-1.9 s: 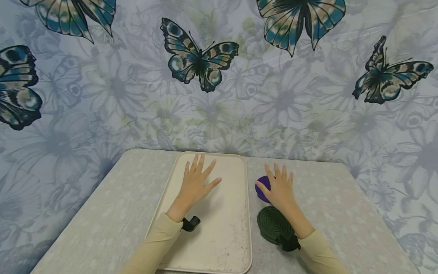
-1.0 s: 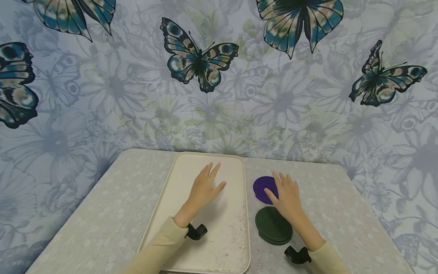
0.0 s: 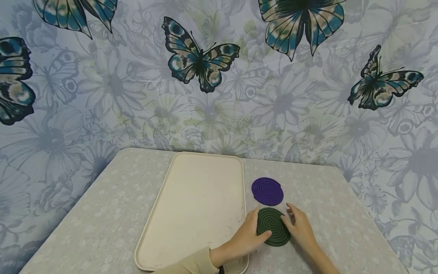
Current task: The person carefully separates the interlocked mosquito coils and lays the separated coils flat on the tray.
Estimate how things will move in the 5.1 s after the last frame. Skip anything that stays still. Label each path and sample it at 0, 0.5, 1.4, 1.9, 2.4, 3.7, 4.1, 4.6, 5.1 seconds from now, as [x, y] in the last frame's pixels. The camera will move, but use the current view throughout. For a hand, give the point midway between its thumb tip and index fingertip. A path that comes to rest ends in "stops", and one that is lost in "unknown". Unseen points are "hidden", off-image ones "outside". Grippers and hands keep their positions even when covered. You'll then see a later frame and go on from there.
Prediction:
green mosquito coil: [273, 227] [273, 226] [266, 199] [241, 174] [236, 168] [232, 163] [233, 163] [229, 164] [225, 161]
green mosquito coil: [274, 227] [274, 226] [267, 199] [242, 175] [236, 168] [236, 164] [240, 163] [243, 164] [244, 161]
left hand: [259, 217] [261, 221] [244, 189] [220, 165] [216, 164] [227, 168] [227, 169] [213, 162] [206, 161]
right hand: [278, 208] [277, 211] [273, 189] [250, 168] [240, 167] [232, 166] [234, 166] [241, 167] [249, 165]

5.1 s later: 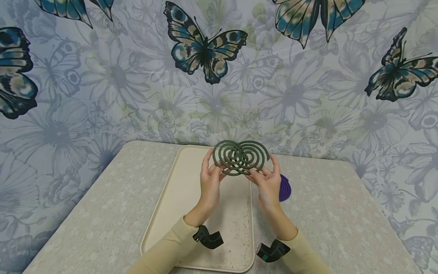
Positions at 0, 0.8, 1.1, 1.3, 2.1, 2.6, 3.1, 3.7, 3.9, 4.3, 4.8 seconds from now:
green mosquito coil: [230, 157] [228, 156] [227, 155] [226, 154] [221, 153] [217, 157] [202, 155] [196, 163] [195, 166] stops
green mosquito coil: [250, 157] [251, 157] [252, 155] [252, 155] [249, 158] [247, 162] [252, 165] [248, 168] [244, 166] [233, 165] [228, 167]
left hand: [211, 156] [212, 153] [210, 151] [210, 152] [204, 150] [198, 152] [185, 151] [181, 158] stops
right hand: [255, 161] [257, 159] [259, 157] [259, 156] [257, 160] [255, 162] [259, 165] [254, 167] [250, 165] [237, 163] [231, 166]

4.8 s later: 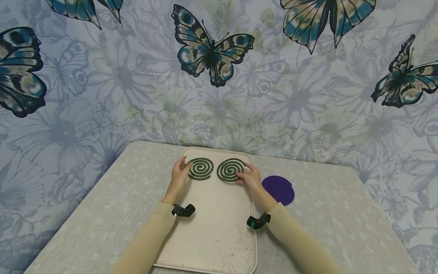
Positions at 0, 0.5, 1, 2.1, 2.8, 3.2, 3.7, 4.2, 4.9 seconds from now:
purple mosquito coil: [278, 190] [278, 190] [278, 190] [284, 198] [278, 187] [259, 178] [269, 179] [280, 177] [275, 178]
purple mosquito coil: [279, 190] [279, 190] [279, 190] [285, 198] [278, 187] [259, 178] [268, 179] [279, 177] [283, 177]
left hand: [183, 159] [184, 159] [227, 171] [257, 184] [241, 173] [223, 163] [223, 167] [239, 174] [238, 173]
right hand: [234, 168] [240, 168] [256, 170] [287, 184] [276, 175] [258, 168] [252, 171] [254, 164] [245, 169]

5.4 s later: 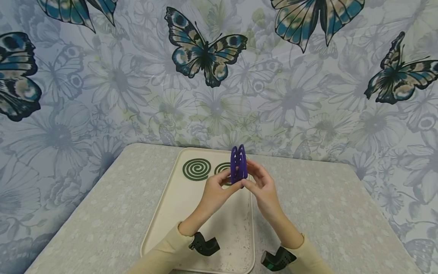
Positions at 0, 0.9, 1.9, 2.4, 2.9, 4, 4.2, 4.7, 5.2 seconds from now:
purple mosquito coil: [235, 165] [235, 169] [240, 165] [243, 168] [241, 166] [237, 162] [234, 163] [233, 166] [227, 169]
purple mosquito coil: [242, 164] [244, 172] [242, 165] [245, 168] [243, 166] [252, 164] [254, 165] [250, 166] [243, 169]
left hand: [236, 174] [224, 169] [238, 176] [238, 176] [240, 177] [226, 167] [221, 166] [214, 165] [215, 162]
right hand: [238, 170] [239, 172] [240, 167] [242, 169] [241, 169] [250, 169] [253, 169] [255, 167] [248, 166]

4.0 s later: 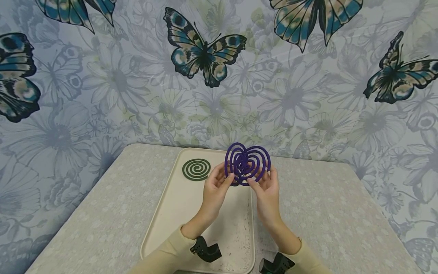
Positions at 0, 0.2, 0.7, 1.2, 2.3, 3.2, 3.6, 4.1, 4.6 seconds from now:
purple mosquito coil: [236, 162] [234, 163] [232, 166] [226, 169] [228, 168] [228, 164] [227, 162] [228, 161] [225, 159]
purple mosquito coil: [252, 164] [254, 165] [250, 166] [243, 169] [250, 172] [251, 166] [254, 165] stops
left hand: [225, 167] [221, 166] [213, 165] [214, 163] [211, 157] [211, 160] [209, 157] [211, 160] [206, 156]
right hand: [250, 169] [253, 169] [254, 167] [248, 166] [252, 165] [255, 164] [258, 161] stops

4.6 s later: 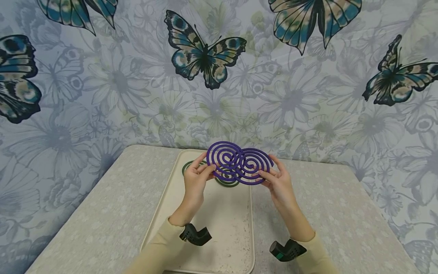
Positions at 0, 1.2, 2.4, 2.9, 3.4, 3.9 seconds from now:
purple mosquito coil: [225, 160] [224, 157] [203, 168] [194, 192] [192, 200] [190, 202]
purple mosquito coil: [254, 165] [254, 163] [250, 172] [245, 180] [235, 191] [227, 204]
left hand: [206, 158] [206, 156] [184, 165] [177, 186] [174, 195] [172, 196]
right hand: [260, 162] [261, 162] [258, 168] [253, 176] [240, 185] [232, 195]

